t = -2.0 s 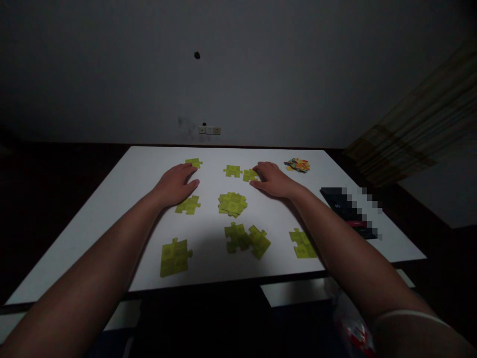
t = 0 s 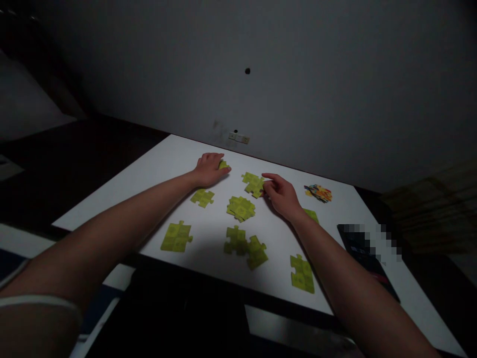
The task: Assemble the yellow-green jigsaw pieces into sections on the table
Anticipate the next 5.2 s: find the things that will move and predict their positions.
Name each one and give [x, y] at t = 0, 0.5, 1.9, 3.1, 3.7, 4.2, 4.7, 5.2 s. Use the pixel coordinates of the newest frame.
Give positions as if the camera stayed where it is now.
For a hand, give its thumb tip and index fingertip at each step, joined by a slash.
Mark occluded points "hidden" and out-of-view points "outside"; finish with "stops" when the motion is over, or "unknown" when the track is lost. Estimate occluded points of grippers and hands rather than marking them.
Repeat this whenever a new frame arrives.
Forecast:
yellow-green jigsaw piece: [256, 187] [251, 187] [239, 183] [209, 201] stops
yellow-green jigsaw piece: hidden hidden hidden [247, 202] [253, 183] [250, 184] [253, 199] [251, 233]
left hand: [228, 170]/[224, 157] [238, 185]/[247, 177] [232, 191]/[235, 179] [220, 185]/[210, 187] [237, 193]/[244, 179] [237, 191]/[248, 175] unknown
right hand: [260, 185]/[259, 178] [257, 185]/[258, 179] [256, 189]/[256, 183] [249, 196]/[252, 196] [256, 190]/[259, 192] [253, 195]/[253, 201] [253, 201]/[251, 191] [245, 246]/[258, 234]

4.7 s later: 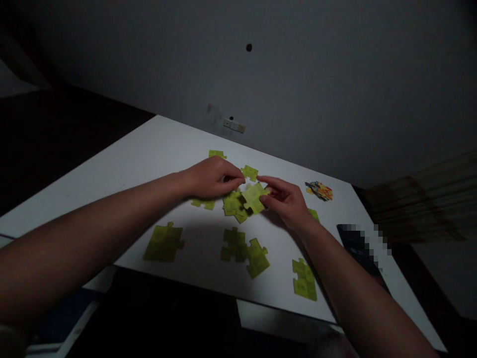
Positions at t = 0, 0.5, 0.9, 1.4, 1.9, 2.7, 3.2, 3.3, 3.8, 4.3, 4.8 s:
yellow-green jigsaw piece: [255, 197] [251, 236] [251, 248] stops
yellow-green jigsaw piece: hidden hidden [238, 200] [249, 193] [252, 187] [267, 185] [294, 210] [296, 213] [308, 216] stops
yellow-green jigsaw piece: hidden hidden hidden hidden hidden hidden hidden hidden [239, 197] [239, 197] [257, 172]
right hand: [255, 199]/[253, 188] [245, 250]/[260, 237] [251, 205]/[257, 213] [255, 193]/[258, 185] [253, 191]/[264, 183] [268, 184]/[268, 173] [300, 210]/[289, 203] [302, 213]/[294, 209] [255, 201]/[252, 195] [247, 214]/[249, 215] [258, 187]/[257, 178]

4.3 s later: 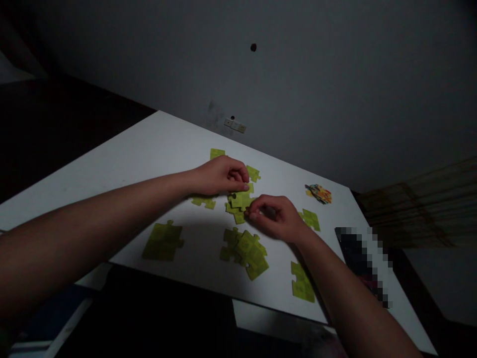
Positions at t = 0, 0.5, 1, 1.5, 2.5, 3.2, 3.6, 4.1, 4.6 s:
yellow-green jigsaw piece: [241, 197] [259, 172] stops
yellow-green jigsaw piece: hidden hidden [240, 202] [248, 204] [250, 245] stops
yellow-green jigsaw piece: hidden hidden hidden hidden [241, 205] [254, 198] [255, 198] [257, 202] [267, 182]
left hand: [249, 191]/[246, 184] [236, 191]/[243, 188] [233, 215]/[244, 198] [244, 204]/[248, 198] [234, 214]/[244, 200] [241, 205]/[243, 200] [244, 190]/[236, 195] [243, 195]/[243, 198] [235, 197]/[244, 193]
right hand: [248, 215]/[250, 215] [259, 188]/[258, 179] [264, 191]/[263, 190] [266, 193]/[263, 197] [254, 221]/[252, 220] [255, 201]/[260, 203] [254, 204]/[257, 201] [255, 204]/[256, 192] [267, 183]/[272, 183]

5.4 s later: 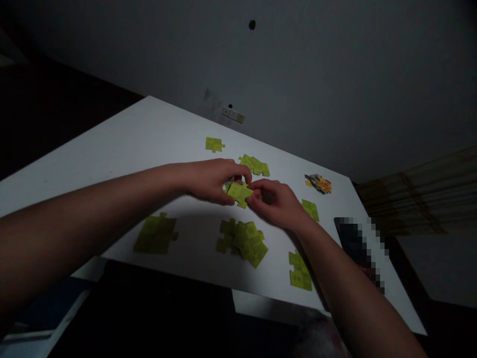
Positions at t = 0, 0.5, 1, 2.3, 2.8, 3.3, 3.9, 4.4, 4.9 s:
yellow-green jigsaw piece: [201, 191] [201, 191] [201, 191] [201, 191] [201, 191] [201, 191] [201, 191] [192, 171] [187, 171]
yellow-green jigsaw piece: [240, 193] [238, 186] [241, 191] [257, 165] stops
yellow-green jigsaw piece: hidden hidden hidden [234, 191] [259, 183] [280, 194] [300, 206] stops
left hand: [232, 201]/[247, 188] [245, 181]/[246, 175] [244, 181]/[247, 178] [229, 198]/[236, 188] [232, 161]/[234, 165] [213, 143]/[222, 147] [200, 196]/[207, 174] [195, 183]/[195, 162] [193, 168]/[190, 160]
right hand: [247, 198]/[246, 192] [248, 197]/[253, 183] [249, 196]/[249, 190] [250, 194]/[248, 182] [265, 183]/[267, 176] unknown

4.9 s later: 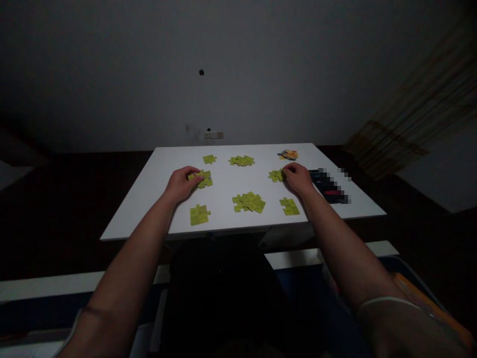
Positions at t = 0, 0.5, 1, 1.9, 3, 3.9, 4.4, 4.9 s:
left hand: [203, 177]/[200, 174] [201, 173]/[199, 176] [199, 175]/[200, 175] [207, 187]/[204, 176] [204, 185]/[201, 175] [204, 185]/[201, 177] [205, 186]/[202, 178] [207, 189]/[206, 183]
right hand: [284, 170]/[283, 172] [283, 170]/[284, 172] [284, 171]/[283, 172] [295, 162]/[292, 164] [284, 171]/[280, 169] [282, 172]/[278, 171] [281, 172]/[277, 172] [241, 167]/[238, 155]

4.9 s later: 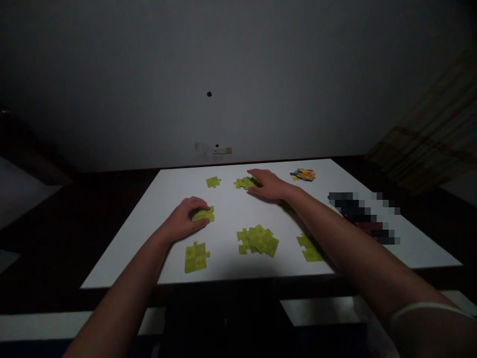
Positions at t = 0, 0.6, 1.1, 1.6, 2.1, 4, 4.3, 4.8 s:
yellow-green jigsaw piece: [259, 237] [259, 237] [254, 226] [244, 215] [243, 216] [237, 203] [242, 212] [248, 225]
yellow-green jigsaw piece: [248, 183] hidden hidden [251, 185] [259, 174] [254, 188] stops
left hand: [209, 220]/[209, 212] [261, 248]/[265, 224] [253, 242]/[256, 226] [249, 226]/[245, 215] [246, 229]/[240, 220] [246, 201]/[236, 206] [249, 208]/[237, 213] [252, 228]/[246, 227]
right hand: [248, 191]/[245, 176] [242, 195]/[238, 190] [245, 196]/[240, 187] [246, 194]/[243, 183] [250, 179]/[252, 176] unknown

